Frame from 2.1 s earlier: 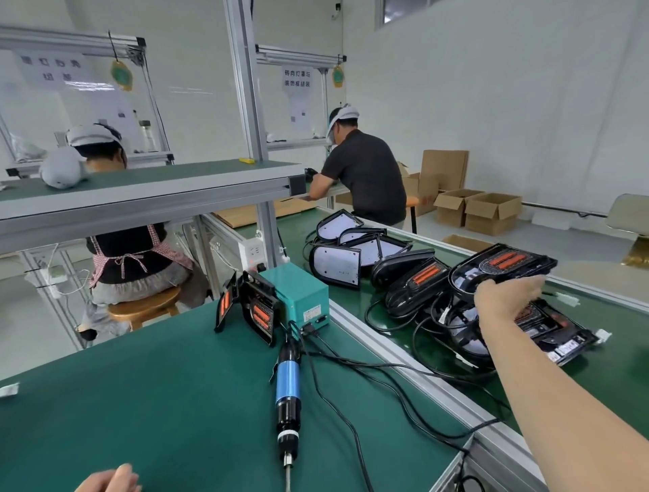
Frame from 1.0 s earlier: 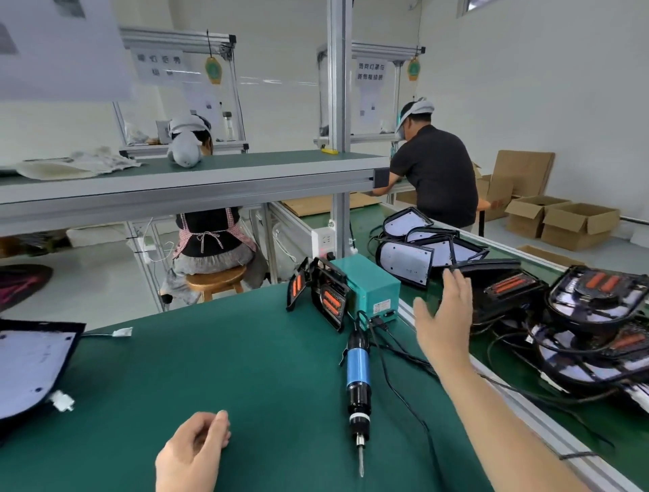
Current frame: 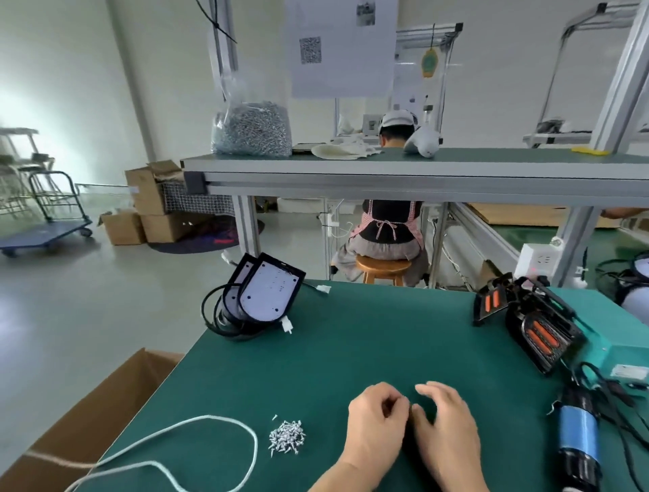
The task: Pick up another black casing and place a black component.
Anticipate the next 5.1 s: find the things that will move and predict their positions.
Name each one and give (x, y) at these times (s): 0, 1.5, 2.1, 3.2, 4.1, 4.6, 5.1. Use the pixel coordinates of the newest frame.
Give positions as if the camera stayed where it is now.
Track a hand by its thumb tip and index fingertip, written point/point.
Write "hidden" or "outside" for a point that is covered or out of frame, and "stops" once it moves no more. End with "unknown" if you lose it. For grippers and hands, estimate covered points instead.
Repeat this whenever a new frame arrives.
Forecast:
black casing with white LED board and cable: (270, 290) (270, 293) (325, 282) (413, 424) (402, 423) stops
black casing with white LED board and cable: (240, 290) (240, 290) (240, 290) (240, 290) (254, 294) (287, 304) (287, 304)
left hand: (399, 400)/(404, 412) (239, 287)/(243, 285) (299, 290)/(297, 290) (368, 399)/(366, 412) (233, 320)/(224, 302) (270, 329)/(255, 309) (378, 364)/(363, 362)
right hand: (416, 408)/(416, 386) (409, 411)/(403, 395) (416, 402)/(409, 387) (440, 388)/(446, 362) (436, 400)/(433, 362) (437, 400)/(434, 362) (440, 399)/(439, 363)

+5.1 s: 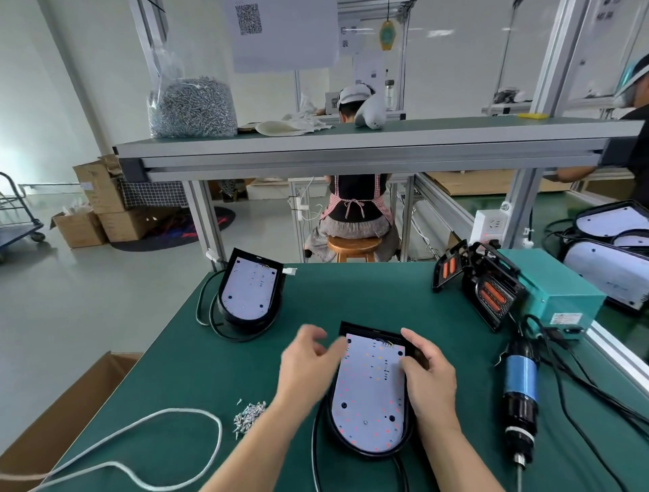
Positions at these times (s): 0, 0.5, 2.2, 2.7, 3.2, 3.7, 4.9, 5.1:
black casing with white LED board and cable: (370, 392) (359, 398) (380, 404) (382, 416) (384, 416) (383, 413) (386, 411) (388, 409)
black frame component with two orange strips: (449, 267) (449, 267) (446, 280) (420, 301) (395, 394) (384, 394) stops
left hand: (341, 337)/(327, 338) (326, 374)/(317, 383) (348, 409)/(356, 350) (345, 379)/(357, 361) (336, 374)/(363, 372) (333, 375)/(356, 367) (347, 382)/(352, 394) (290, 365)/(299, 371)
right hand: (403, 364)/(400, 330) (406, 378)/(386, 359) (460, 277)/(459, 278) (446, 284)/(443, 271) (387, 331)/(379, 335) (375, 332)/(368, 338) (405, 426)/(395, 376) (407, 428)/(395, 377)

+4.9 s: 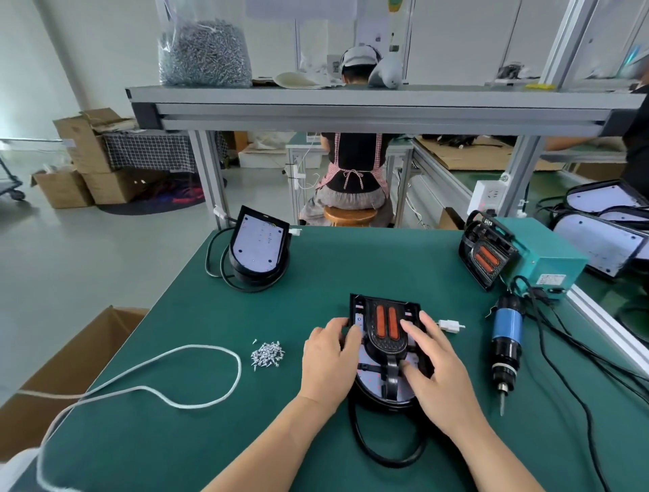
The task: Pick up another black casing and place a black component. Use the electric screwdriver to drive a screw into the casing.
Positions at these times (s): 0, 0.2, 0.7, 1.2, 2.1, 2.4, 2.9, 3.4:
blue and black electric screwdriver: (506, 339) (506, 339) (506, 339) (511, 338) (524, 334) (509, 323) (479, 291) (469, 258)
small silver screw: hidden hidden hidden hidden (347, 325) (356, 327) (368, 337) (377, 336)
left hand: (354, 325)/(358, 336) (301, 309)/(309, 315) (256, 339)/(250, 334) (242, 335)/(253, 339) (334, 327)/(345, 325) (344, 329)/(355, 326) (360, 341)/(369, 338) (370, 340)/(376, 340)
right hand: (404, 362)/(398, 320) (406, 364)/(398, 321) (409, 364)/(403, 319) (493, 337)/(529, 325) (498, 334)/(502, 331) (503, 291)/(485, 302) (471, 268)/(460, 256) (462, 236)/(460, 229)

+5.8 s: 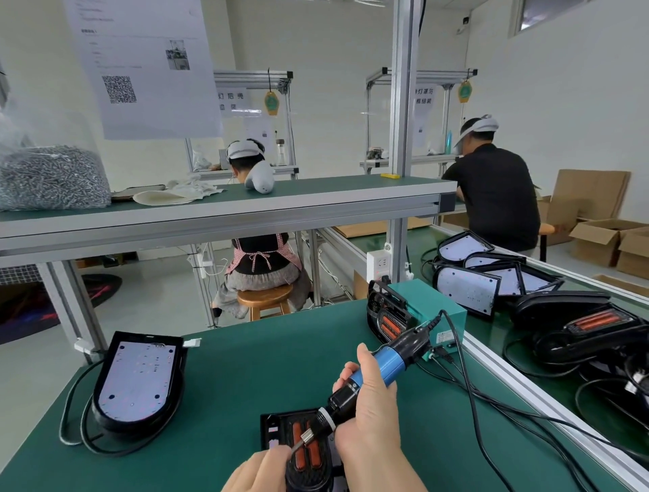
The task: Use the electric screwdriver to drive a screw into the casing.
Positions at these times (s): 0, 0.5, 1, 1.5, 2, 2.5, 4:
black casing with white LED board and cable: (304, 462) (304, 462) (304, 462) (304, 462) (304, 462) (304, 462) (312, 491)
blue and black electric screwdriver: hidden hidden (357, 377) (360, 376) (357, 377) (356, 378) (375, 327)
small silver screw: hidden hidden (297, 476) (299, 475) (295, 476) (294, 474) (333, 416)

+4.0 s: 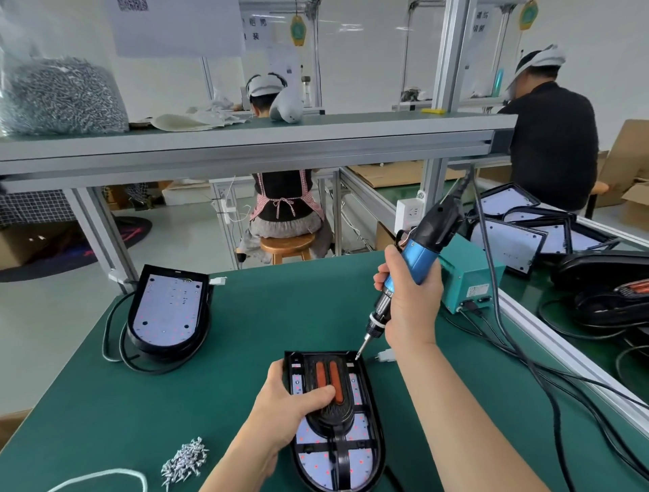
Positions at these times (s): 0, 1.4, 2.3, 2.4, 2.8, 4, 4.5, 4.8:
black casing with white LED board and cable: (334, 422) (334, 418) (332, 416) (333, 414) (332, 403) stops
blue and black electric screwdriver: (408, 274) (385, 280) (375, 278) (374, 279) (377, 283) (413, 347) stops
left hand: (337, 394)/(309, 366) (336, 392)/(310, 364) (335, 394)/(308, 363) (337, 392)/(309, 361) (336, 397)/(313, 363) (334, 382)/(298, 366) (220, 427)/(213, 421) unknown
right hand: (390, 248)/(400, 253) (364, 260)/(375, 262) (346, 263)/(358, 253) (346, 267)/(357, 257) (353, 272)/(364, 266) (423, 303)/(410, 311) (416, 309)/(402, 316) (415, 310)/(404, 317)

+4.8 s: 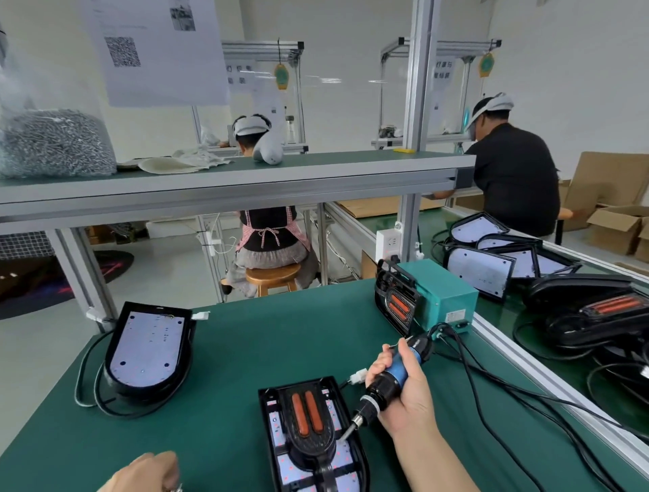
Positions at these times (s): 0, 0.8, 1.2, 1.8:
blue and black electric screwdriver: (391, 378) (383, 366) (378, 358) (374, 362)
small silver screw: hidden hidden (302, 450) (298, 436)
right hand: (395, 338)/(385, 346) (384, 323)/(377, 331) (379, 314)/(374, 322) (370, 322)/(368, 332)

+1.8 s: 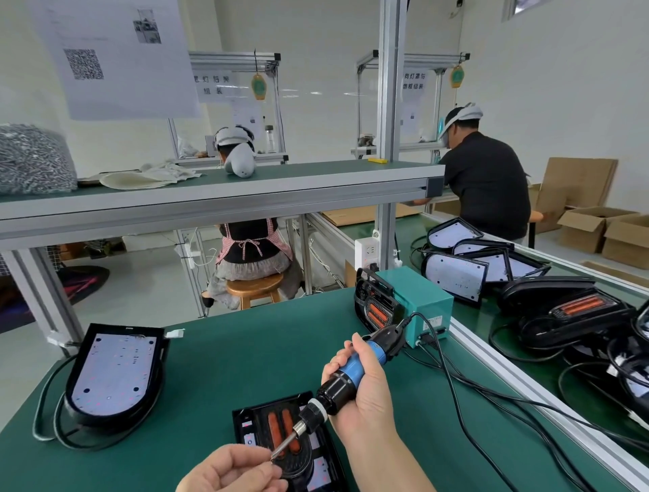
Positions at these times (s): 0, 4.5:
blue and black electric screwdriver: (350, 375) (371, 339)
small silver screw: (272, 460) (305, 444)
left hand: (276, 487)/(279, 476) (299, 449)/(280, 436)
right hand: (345, 335)/(343, 345) (351, 305)/(361, 308)

